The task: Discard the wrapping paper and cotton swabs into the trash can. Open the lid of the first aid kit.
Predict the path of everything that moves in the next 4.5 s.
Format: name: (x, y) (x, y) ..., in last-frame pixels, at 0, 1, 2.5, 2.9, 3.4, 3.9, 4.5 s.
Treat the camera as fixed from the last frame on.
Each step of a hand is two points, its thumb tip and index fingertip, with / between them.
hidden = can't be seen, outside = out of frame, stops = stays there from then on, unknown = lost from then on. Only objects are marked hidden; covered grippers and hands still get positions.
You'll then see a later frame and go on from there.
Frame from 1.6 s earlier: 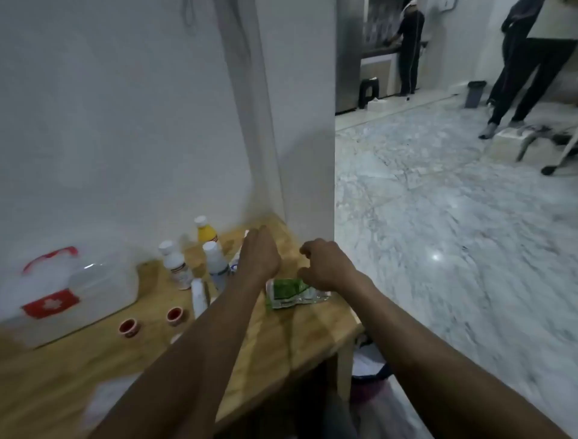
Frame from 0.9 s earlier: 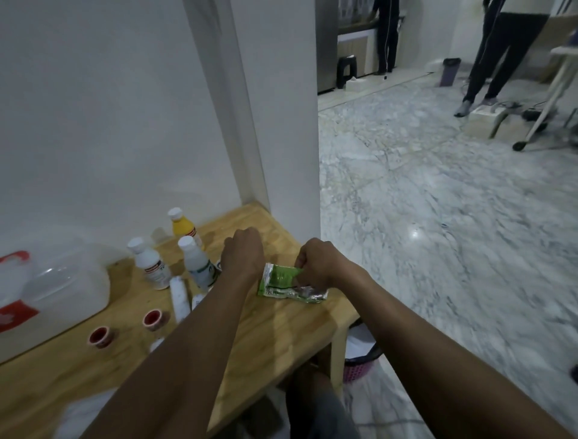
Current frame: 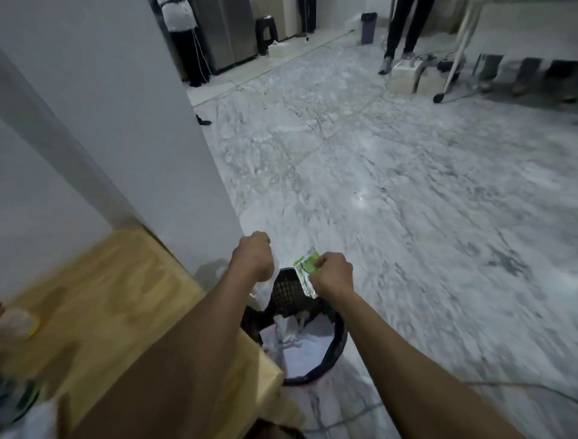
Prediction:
green foil wrapper: (307, 271) (290, 336) hidden hidden hidden hidden hidden
left hand: (258, 260)/(264, 239) (246, 249)/(245, 234) outside unknown
right hand: (318, 278)/(315, 270) (282, 267)/(287, 254) outside outside unknown

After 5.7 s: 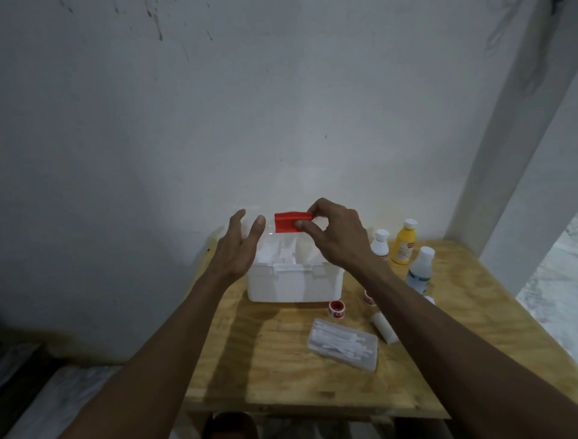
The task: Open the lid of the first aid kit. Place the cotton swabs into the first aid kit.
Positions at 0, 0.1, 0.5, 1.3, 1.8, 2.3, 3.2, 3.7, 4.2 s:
clear first aid kit lid with red handle: (291, 230) (291, 224) (288, 209) (287, 199) stops
clear box of cotton swabs: (343, 344) (343, 344) (343, 344) (343, 344) (343, 344) (343, 344) (343, 344) (334, 344) (324, 257)
left hand: (261, 215)/(246, 208) (255, 216)/(242, 211) (255, 248)/(244, 227) (247, 258)/(251, 236) (255, 254)/(248, 238) (258, 249)/(246, 237) (280, 252)/(252, 237) (276, 251)/(253, 236) (273, 250)/(255, 235)
right hand: (298, 219)/(307, 215) (298, 210)/(307, 207) (299, 181)/(309, 180) (301, 159)/(307, 157) (303, 169)/(307, 166) (312, 176)/(313, 160) (329, 335)/(337, 315) (325, 356)/(327, 316) (303, 249)/(313, 223)

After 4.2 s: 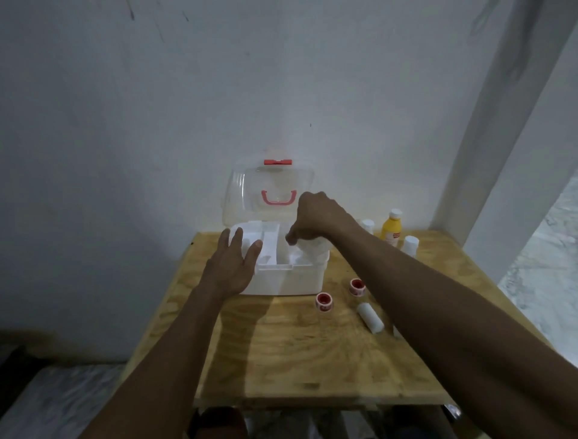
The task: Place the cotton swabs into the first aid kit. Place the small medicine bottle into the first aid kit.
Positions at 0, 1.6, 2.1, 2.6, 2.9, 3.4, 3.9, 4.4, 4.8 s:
small red and white tape roll: (324, 301) (324, 301) (324, 301) (324, 301) (324, 301) (324, 301) (325, 300) (268, 246) (241, 229)
small red and white tape roll: (358, 287) (358, 287) (358, 287) (358, 287) (358, 287) (358, 287) (352, 287) (320, 226) (258, 223)
left hand: (257, 242)/(239, 227) (250, 237)/(233, 224) (250, 237)/(233, 224) (248, 237)/(234, 231) (245, 235)/(237, 242) (317, 279)/(310, 271) (329, 301)/(325, 292) (276, 246)/(270, 243) (248, 228)/(240, 224)
right hand: (288, 240)/(298, 213) (292, 263)/(297, 250) (289, 265)/(297, 251) (308, 245)/(307, 238) (317, 240)/(317, 232) (358, 272)/(360, 266) (348, 283)/(355, 284) (315, 224)/(319, 223) (252, 223)/(255, 218)

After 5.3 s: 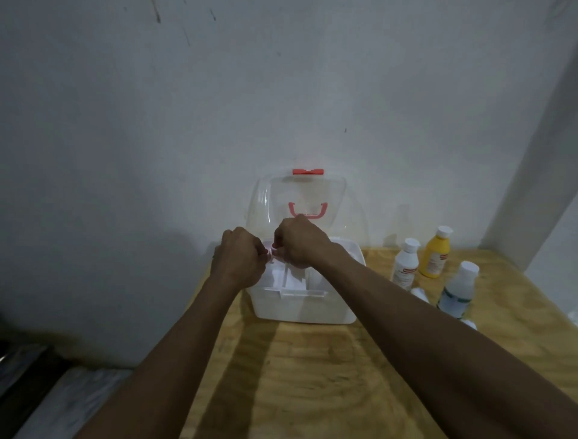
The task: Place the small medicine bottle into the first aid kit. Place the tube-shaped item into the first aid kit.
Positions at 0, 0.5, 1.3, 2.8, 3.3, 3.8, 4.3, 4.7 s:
short white gauze roll: (420, 362) (420, 362) (420, 362) (269, 276) stops
long white gauze roll with blue print: (506, 395) (506, 395) (506, 395) (336, 274) (296, 277) (296, 276) (299, 270) (301, 266)
left hand: (269, 252)/(264, 253) (272, 252)/(265, 245) (415, 301)/(400, 283) (277, 256)/(266, 253) (275, 270)/(262, 261) (274, 265)/(262, 248) (364, 248)/(350, 234) (440, 306)/(418, 296)
right hand: (270, 248)/(274, 242) (280, 245)/(281, 236) (453, 292)/(448, 289) (329, 266)/(336, 261) (278, 252)/(298, 251) (289, 264)/(296, 252) (396, 276)/(399, 269) (481, 334)/(507, 330)

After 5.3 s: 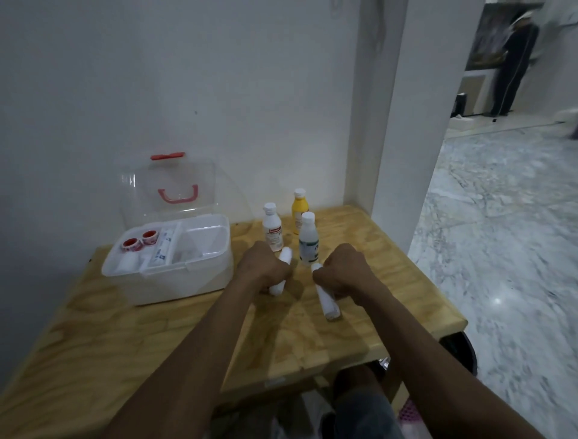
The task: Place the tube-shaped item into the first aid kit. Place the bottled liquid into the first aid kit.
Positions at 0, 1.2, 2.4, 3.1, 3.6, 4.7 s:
long white gauze roll: (281, 271) (175, 241) hidden hidden hidden hidden
long white gauze roll: (326, 294) (188, 242) hidden hidden hidden hidden
white bottle with red label: (272, 226) (272, 226) (272, 226) (272, 226) (276, 229) (177, 213)
white bottle with green and blue label: (308, 238) (308, 238) (308, 238) (308, 238) (307, 239) (198, 206)
left hand: (292, 267)/(272, 258) (179, 250)/(176, 251) (185, 251)/(191, 230) (229, 208)/(223, 186) (278, 217)/(272, 199) (171, 196)/(166, 185)
right hand: (315, 273)/(328, 272) (193, 246)/(190, 234) (207, 241)/(192, 226) (276, 194)/(264, 177) (302, 222)/(306, 209) (192, 188)/(200, 178)

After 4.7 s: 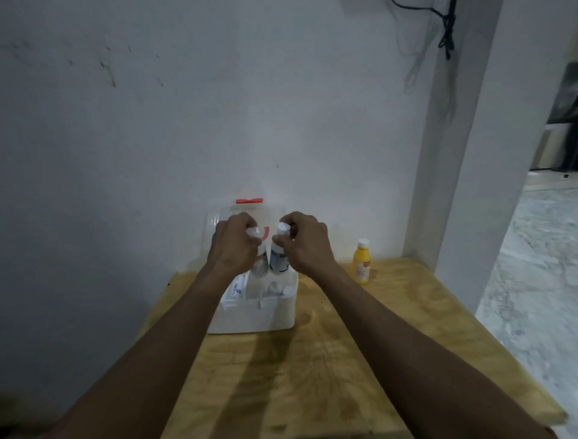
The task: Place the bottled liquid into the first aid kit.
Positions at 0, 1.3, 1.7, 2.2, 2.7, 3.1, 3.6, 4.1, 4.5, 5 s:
white bottle with red label: (258, 253) (264, 277) (265, 279) (255, 293) (261, 290) stops
white bottle with green and blue label: (280, 250) (279, 274) (281, 274) stops
yellow bottle with white cap: (362, 262) (362, 262) (362, 262) (362, 262) (362, 262) (362, 262) (362, 264) (337, 246) (291, 227) (266, 259)
left hand: (257, 239)/(253, 229) (265, 262)/(264, 258) (266, 267)/(266, 263) (265, 280)/(264, 271) (281, 257)/(271, 241) (329, 248)/(316, 231) (313, 270)/(296, 263) (311, 266)/(296, 261) (259, 251)/(247, 248) (233, 269)/(228, 267)
right hand: (276, 234)/(282, 225) (282, 273)/(283, 261) (282, 270)/(283, 260) (283, 274)/(283, 268) (295, 250)/(296, 238) (359, 235)/(358, 223) (363, 251)/(360, 238) (343, 229)/(339, 220) (295, 205)/(295, 195) (264, 243)/(263, 230)

